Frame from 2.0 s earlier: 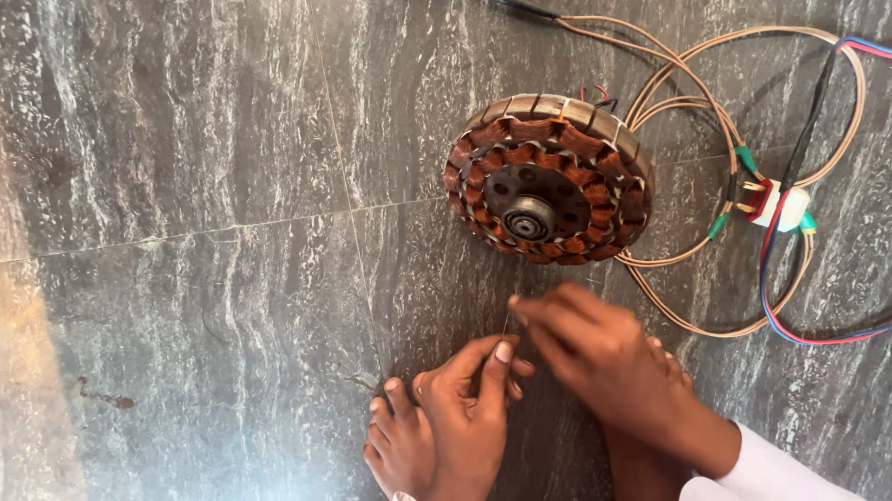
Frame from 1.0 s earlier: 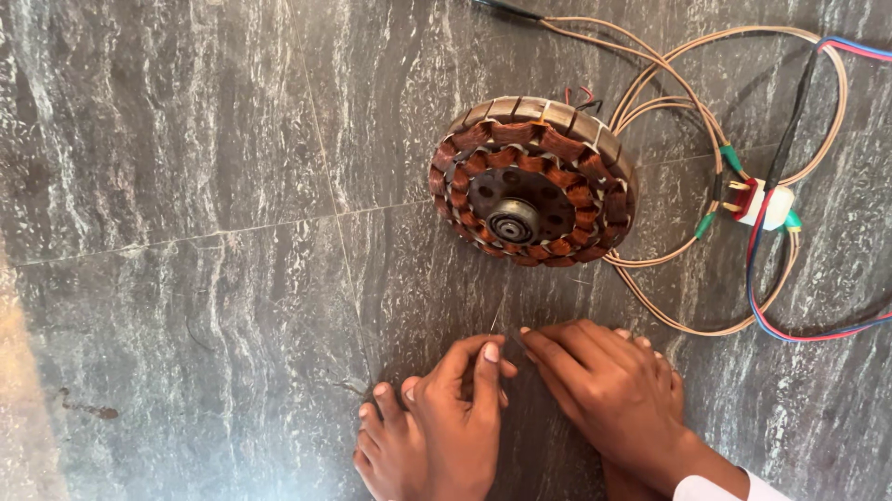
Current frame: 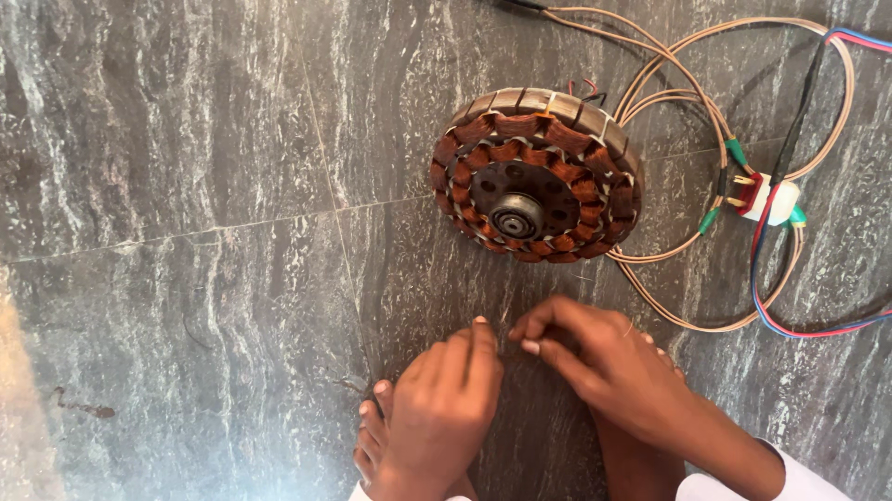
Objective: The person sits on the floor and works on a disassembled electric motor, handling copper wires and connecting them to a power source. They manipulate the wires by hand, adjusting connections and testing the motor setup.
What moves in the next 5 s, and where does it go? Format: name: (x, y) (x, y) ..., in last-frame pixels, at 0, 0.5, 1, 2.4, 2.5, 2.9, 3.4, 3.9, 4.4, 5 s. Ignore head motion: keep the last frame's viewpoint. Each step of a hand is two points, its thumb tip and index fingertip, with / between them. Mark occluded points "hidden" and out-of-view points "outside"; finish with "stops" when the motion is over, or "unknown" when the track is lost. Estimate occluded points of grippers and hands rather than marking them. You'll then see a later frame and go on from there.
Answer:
thin copper wire strand: (502, 330) (535, 306) hidden (492, 327) (498, 320) (499, 325) (503, 327) (507, 328) (511, 330) (509, 308)
small grey sandpaper scrap: (524, 341) (553, 338) (561, 342) hidden hidden hidden hidden hidden (522, 310) (514, 326)
left hand: (485, 354)/(479, 321) (491, 312)/(513, 311) (504, 326)/(511, 328) (491, 356)/(493, 352) (493, 356)/(495, 348) (497, 358)/(496, 353) (496, 366)/(493, 363) (494, 362)/(492, 353) (496, 346)/(499, 350) (502, 348)/(506, 354)
right hand: (533, 345)/(526, 332) (557, 331)/(545, 304) (566, 335)/(555, 312) (541, 341)/(512, 303) (538, 335)/(513, 298) (535, 344)/(515, 309) (532, 349)/(514, 322) (546, 309)/(537, 280) (531, 316)/(526, 300) (528, 338)/(519, 313)

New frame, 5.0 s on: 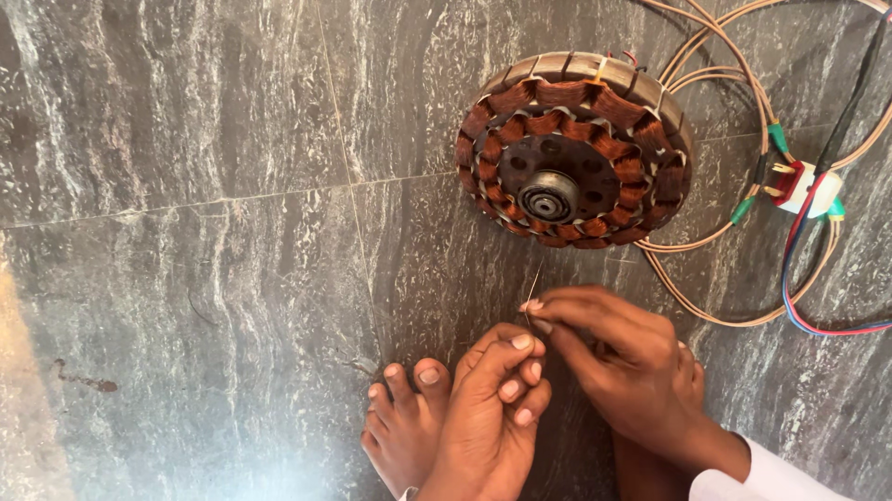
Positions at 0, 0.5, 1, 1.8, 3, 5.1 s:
white electrical plug: (807, 189) (807, 189) (807, 189) (807, 189) (807, 189) outside
copper-colored twin cable with green tape: (725, 38) (725, 38) (725, 38) (725, 38) (725, 38) (764, 54)
thin copper wire strand: (531, 298) (528, 296) (530, 303) (543, 302) (547, 342) hidden
small grey sandpaper scrap: (535, 317) (537, 304) (540, 290) (539, 316) (545, 328) (545, 328)
right hand: (550, 331)/(542, 304) (546, 327)/(540, 307) (555, 299)/(550, 279) (556, 332)/(556, 301) (581, 371)/(574, 361) (619, 364)/(619, 331)

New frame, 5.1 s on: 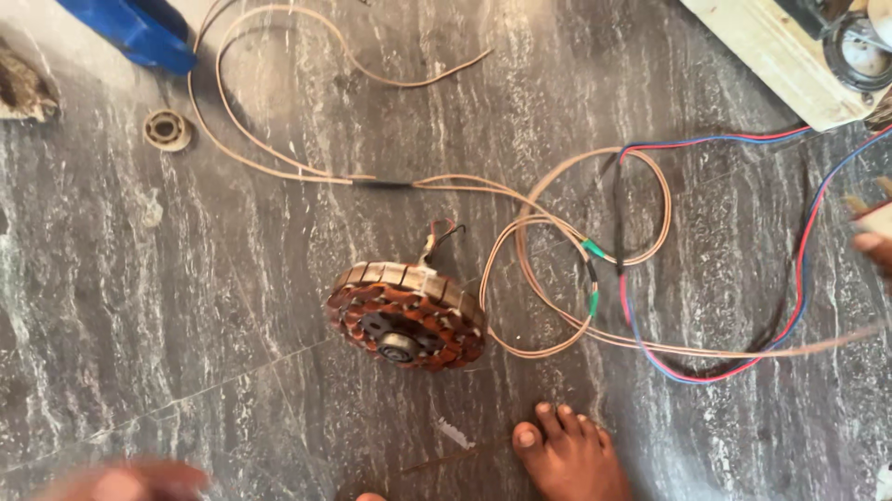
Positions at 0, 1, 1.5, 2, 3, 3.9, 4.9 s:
white electrical plug: (875, 220) outside outside outside hidden outside outside
copper-colored twin cable with green tape: (530, 206) (506, 236) (518, 226) (533, 203) (557, 141) (770, 244) (667, 252)
right hand: (526, 450)/(520, 420) outside outside outside outside outside/(802, 158) (845, 163)/(793, 202)

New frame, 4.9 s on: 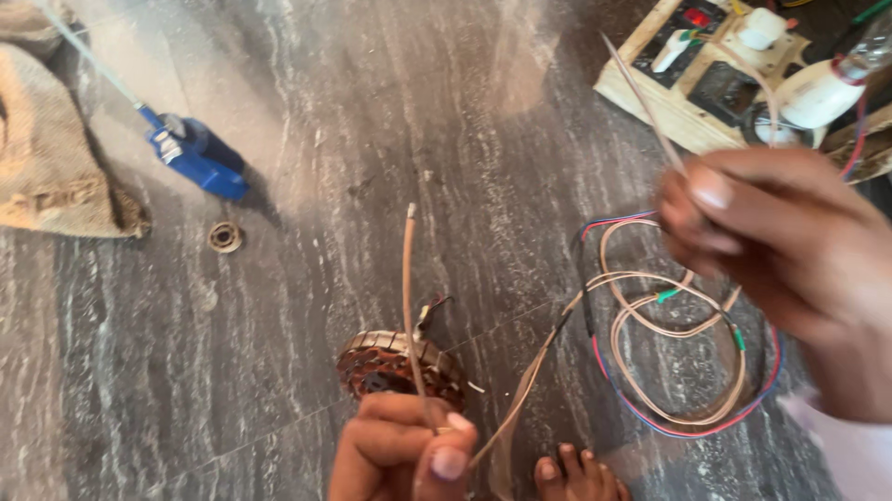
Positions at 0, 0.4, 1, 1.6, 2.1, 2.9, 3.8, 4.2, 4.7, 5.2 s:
copper-colored twin cable with green tape: (585, 292) (581, 299) (589, 298) (588, 298) (585, 294) (561, 302) (555, 302) stops
left hand: (458, 435)/(442, 449) outside outside outside outside (388, 500)/outside (401, 496)/outside (402, 490)/outside (393, 494)/outside (391, 497)/outside
right hand: (688, 222)/(672, 250) (548, 443)/(558, 446) (619, 439)/(613, 418) (556, 452)/(553, 429) (595, 414)/(596, 401) (507, 440)/(506, 430) (503, 438)/(506, 427) (504, 435)/(503, 423) stops

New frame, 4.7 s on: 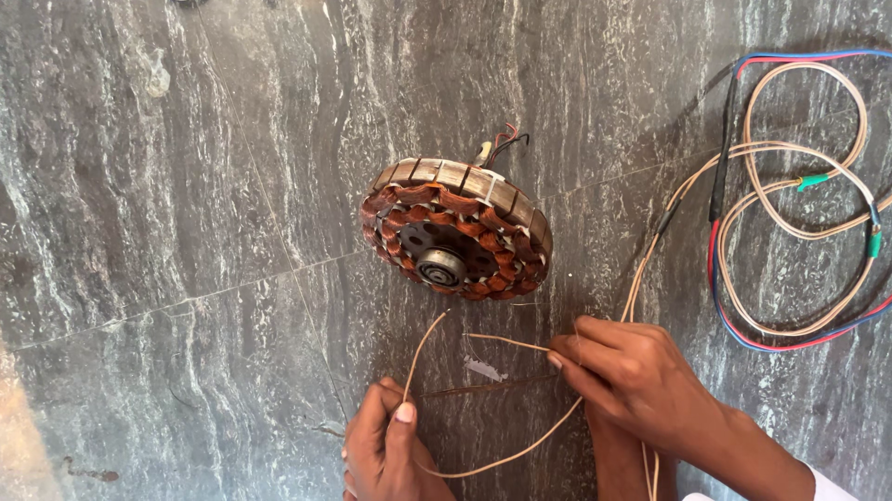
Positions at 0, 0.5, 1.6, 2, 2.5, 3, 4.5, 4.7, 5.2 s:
left hand: (402, 401)/(400, 429) (399, 403)/(397, 432) (421, 427)/(409, 431) (426, 431)/(411, 433) (433, 439)/(414, 434) (432, 435)/(418, 435) (422, 424)/(406, 426) (412, 417)/(396, 421) (427, 431)/(415, 431)
right hand: (557, 364)/(559, 349) (557, 360)/(559, 344) (635, 334)/(626, 314) (632, 319)/(626, 299) (604, 392)/(596, 361) (581, 384)/(595, 391) (576, 372)/(582, 363) (577, 373)/(582, 364) (577, 369)/(586, 370)

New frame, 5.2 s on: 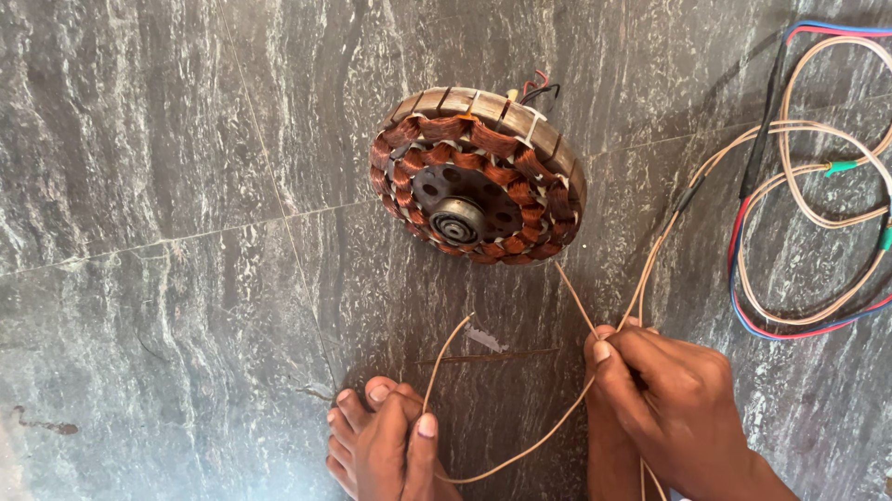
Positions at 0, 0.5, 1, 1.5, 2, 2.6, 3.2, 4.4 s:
left hand: (421, 408)/(408, 408) (393, 397)/(386, 408) (429, 417)/(413, 410) (422, 413)/(407, 409) (425, 403)/(404, 405) (416, 409)/(408, 413) (412, 410)/(402, 408) (411, 406)/(399, 407)
right hand: (598, 350)/(605, 351) (594, 359)/(604, 363) (596, 358)/(607, 360) (603, 362)/(617, 368) (590, 356)/(603, 359) (590, 355)/(607, 365) (594, 357)/(603, 354) (594, 355)/(608, 362)

